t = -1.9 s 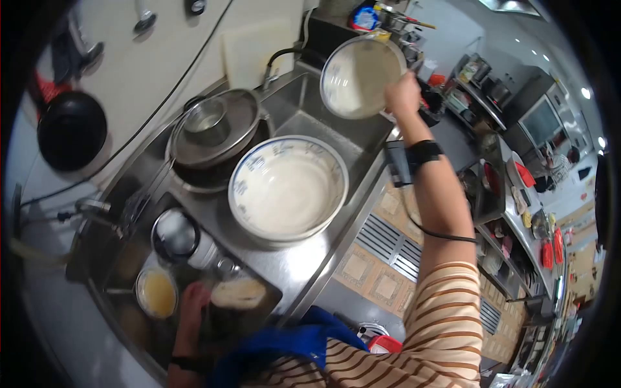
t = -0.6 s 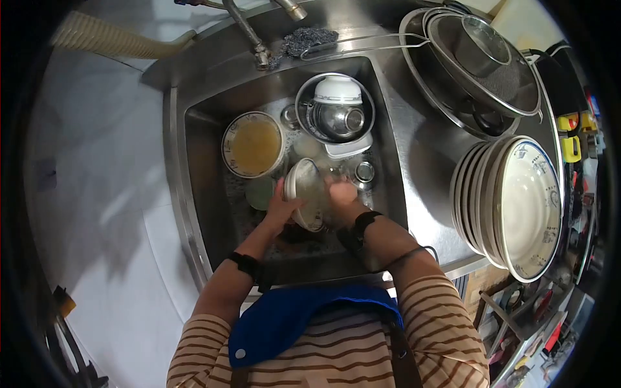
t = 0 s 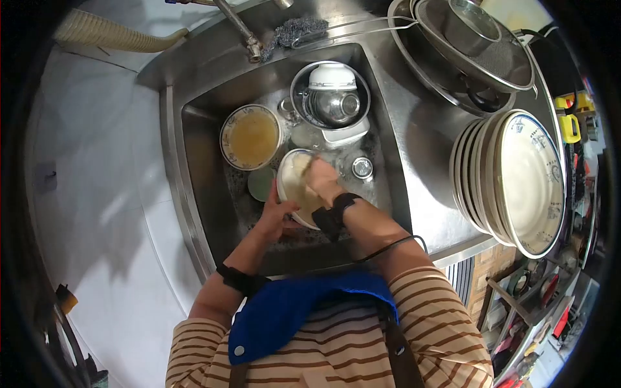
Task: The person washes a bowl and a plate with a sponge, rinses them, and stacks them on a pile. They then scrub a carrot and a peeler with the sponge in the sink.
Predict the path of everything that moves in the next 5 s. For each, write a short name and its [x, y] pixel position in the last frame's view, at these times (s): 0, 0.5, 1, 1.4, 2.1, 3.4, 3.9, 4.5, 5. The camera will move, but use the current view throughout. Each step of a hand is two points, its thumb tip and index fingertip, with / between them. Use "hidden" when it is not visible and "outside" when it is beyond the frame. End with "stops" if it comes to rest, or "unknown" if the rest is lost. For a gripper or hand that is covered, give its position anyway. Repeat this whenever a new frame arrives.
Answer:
white bowl with blue pattern: [302, 188] [305, 191] [311, 178] [303, 171] [299, 177] [298, 166] [313, 181] [307, 184] [283, 158]
long beige loofah sponge: [310, 181] [319, 182] [299, 188] [321, 164] [332, 161] [357, 167] [363, 170] [326, 155] [314, 176]
left hand: [295, 206]/[279, 178] [291, 213]/[280, 173] [285, 182]/[297, 184] [280, 177]/[280, 179] [288, 199]/[285, 194] [275, 181]/[264, 165] [334, 216]/[332, 197] [300, 209]/[306, 191] [276, 167]/[280, 153]
right hand: [310, 173]/[312, 161] [326, 186]/[323, 178] [300, 208]/[291, 196] [318, 179]/[313, 164] [320, 168]/[317, 158] [357, 175]/[353, 159] [367, 161]/[362, 127] [324, 145]/[309, 132] [317, 177]/[310, 155]

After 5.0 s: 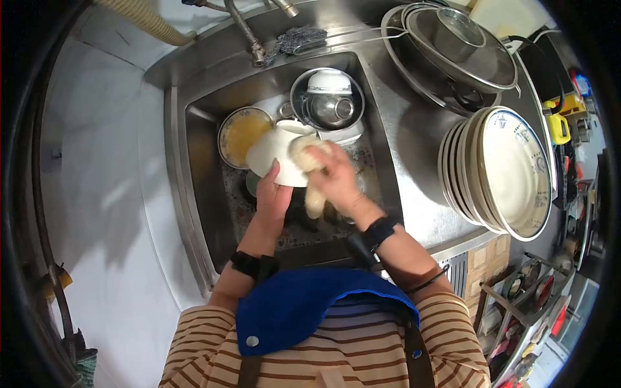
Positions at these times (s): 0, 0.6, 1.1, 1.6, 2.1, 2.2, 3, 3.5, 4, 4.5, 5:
white bowl with blue pattern: [281, 155] [307, 174] [311, 170] [301, 172] [303, 170] [298, 168] [299, 170] [322, 179] [293, 172] [278, 168] [354, 127]
long beige loofah sponge: [310, 171] [343, 165] [309, 190] [331, 159] [294, 178] [302, 200] [350, 203] [352, 170] [343, 174] [345, 168] [355, 168]
left hand: [275, 163]/[279, 151] [281, 216]/[288, 203] [319, 207]/[322, 192] [284, 184]/[283, 166] [281, 175]/[273, 170] [278, 175]/[268, 161] [279, 190]/[281, 173] [316, 195]/[319, 191] [264, 184]/[268, 168] [249, 175]/[255, 163] [322, 199]/[327, 168]
right hand: [314, 172]/[307, 151] [331, 141]/[323, 131] [320, 197]/[307, 188] [336, 167]/[328, 155] [288, 187]/[287, 181] [287, 191]/[285, 187] [326, 207]/[313, 205] [356, 179]/[354, 157] [344, 162]/[337, 144] [350, 182]/[343, 164] [359, 178]/[352, 166]

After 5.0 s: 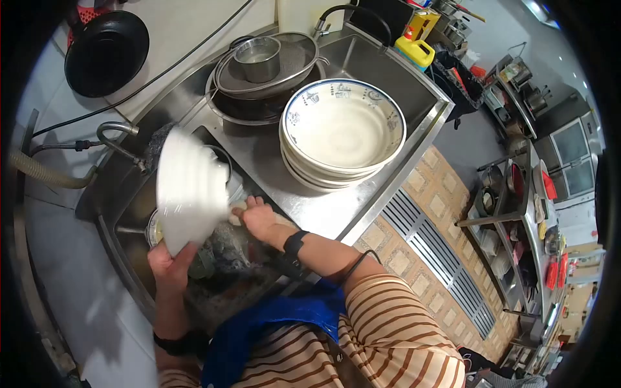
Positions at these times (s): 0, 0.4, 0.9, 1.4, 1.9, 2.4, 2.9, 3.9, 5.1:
white bowl with blue pattern: [190, 188] [347, 120] [346, 115] stops
white bowl with blue pattern: [157, 229] [157, 229] [157, 229] [168, 234] [185, 229] [221, 219] [214, 211] [202, 208] [180, 191]
white bowl with blue pattern: hidden hidden hidden hidden [153, 233] [174, 233] [175, 234] [186, 245] [192, 248]
long beige loofah sponge: [238, 213] [245, 214] [253, 215] [245, 219] hidden hidden hidden [254, 234] [254, 234]
left hand: [189, 244]/[183, 224] [332, 167]/[338, 161] [202, 238]/[189, 229] [173, 255]/[169, 256] [191, 260]/[184, 254] [173, 253]/[175, 260] [178, 258]/[179, 255] [184, 274]/[182, 264] [188, 281]/[186, 272]
right hand: [244, 219]/[236, 213] [243, 212]/[239, 196] [252, 205]/[231, 194] [242, 214]/[226, 207] [214, 225]/[221, 215] [256, 222]/[252, 220] [248, 215]/[243, 211] [236, 212]/[230, 202] [220, 197]/[190, 173]

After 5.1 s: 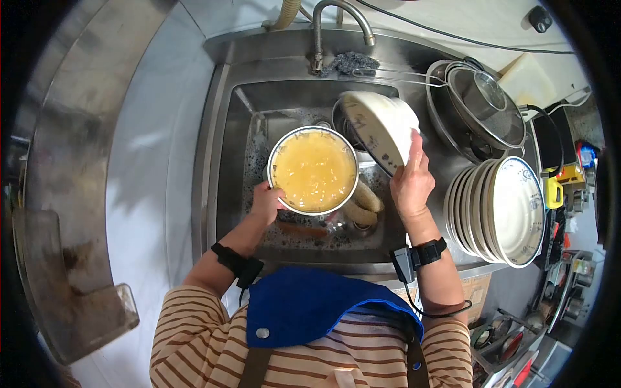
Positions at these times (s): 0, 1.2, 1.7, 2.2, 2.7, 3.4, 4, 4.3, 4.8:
white bowl with blue pattern: [381, 131] [333, 217] [333, 217] [333, 217] [333, 217] [333, 217] [323, 194] [312, 177] [304, 125]
white bowl with blue pattern: [312, 171] [437, 139] [569, 212] [537, 234] [533, 182] [532, 214] [589, 230] [501, 175] [323, 190]
left hand: [282, 192]/[286, 183] [320, 150]/[340, 147] [380, 169]/[378, 172] [409, 186]/[405, 191] [386, 207]/[385, 206] [386, 213]/[387, 213] [333, 233]/[338, 230] [313, 213]/[318, 212] [293, 177]/[309, 181]
right hand: [405, 169]/[413, 133] [482, 206]/[473, 183] [571, 249]/[568, 245] [538, 249]/[535, 246] [540, 192]/[543, 194] [540, 219]/[545, 211] [583, 294]/[586, 285] [543, 237]/[545, 220] [354, 197]/[350, 197]

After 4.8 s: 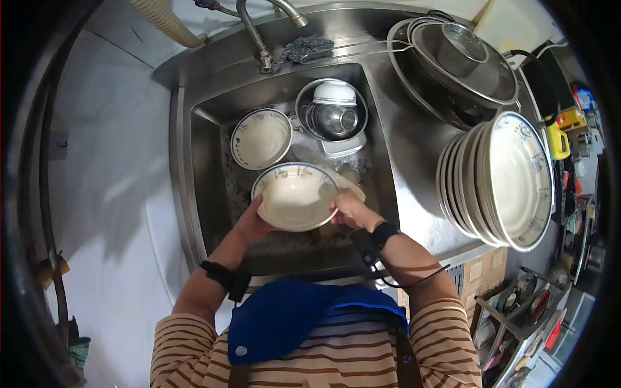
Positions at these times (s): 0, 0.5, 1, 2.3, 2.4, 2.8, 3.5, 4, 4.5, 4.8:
white bowl with blue pattern: [296, 196] [283, 197] [301, 181] [304, 183] [302, 181] [298, 183] [307, 186] [311, 199] [299, 176] [298, 178]
long beige loofah sponge: [347, 185] [338, 199] [309, 166] [323, 184] [313, 172] [325, 169] [326, 173] [309, 200] [341, 178] [326, 193]
left hand: [259, 193]/[280, 191] [278, 201]/[259, 182] [282, 192]/[275, 174] [298, 205]/[289, 178] [287, 201]/[281, 180] [287, 204]/[279, 172] [277, 180]/[283, 186] [287, 190]/[287, 193] [272, 187]/[268, 167] [276, 191]/[270, 168]
right hand: [333, 196]/[330, 195] [324, 199]/[321, 183] [303, 181]/[293, 167] [294, 168]/[296, 161] [282, 178]/[280, 167] [315, 182]/[308, 165] [306, 182]/[306, 167] [301, 219]/[297, 211] [339, 189]/[335, 177] [304, 206]/[303, 201]

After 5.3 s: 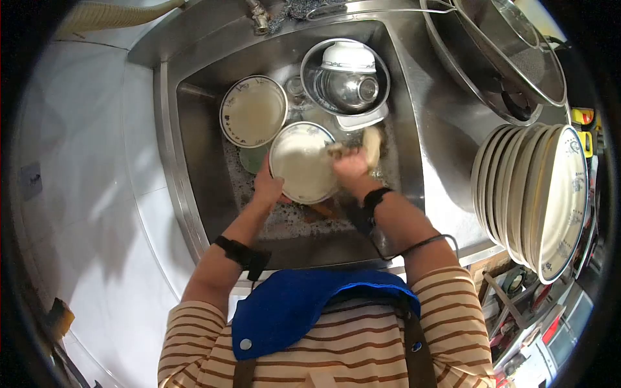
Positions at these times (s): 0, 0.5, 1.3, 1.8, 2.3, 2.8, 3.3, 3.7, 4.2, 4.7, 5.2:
white bowl with blue pattern: [305, 163] [301, 151] [309, 181] [298, 153] [275, 151] [313, 194] [300, 176] [314, 159] [310, 146] [297, 150] [296, 156]
long beige loofah sponge: [359, 149] [327, 145] [340, 134] [317, 181] [347, 165] [355, 140] [327, 162] [352, 171] [329, 155] [369, 165] [376, 250]
left hand: [285, 179]/[280, 156] [298, 176]/[288, 157] [284, 192]/[290, 172] [281, 167]/[284, 149] [244, 176]/[245, 156] [280, 224]/[284, 215] [299, 207]/[308, 202] [296, 184]/[304, 179] [267, 147]/[292, 152] [269, 160]/[268, 146] [237, 179]/[228, 156]
right hand: [334, 167]/[332, 158] [331, 136]/[324, 121] [329, 131]/[330, 115] [305, 189]/[297, 169] [353, 156]/[348, 143] [352, 135]/[349, 120] [337, 174]/[331, 159] [332, 167]/[338, 164] [289, 140]/[291, 135] [361, 175]/[358, 159] [371, 168]/[369, 131]

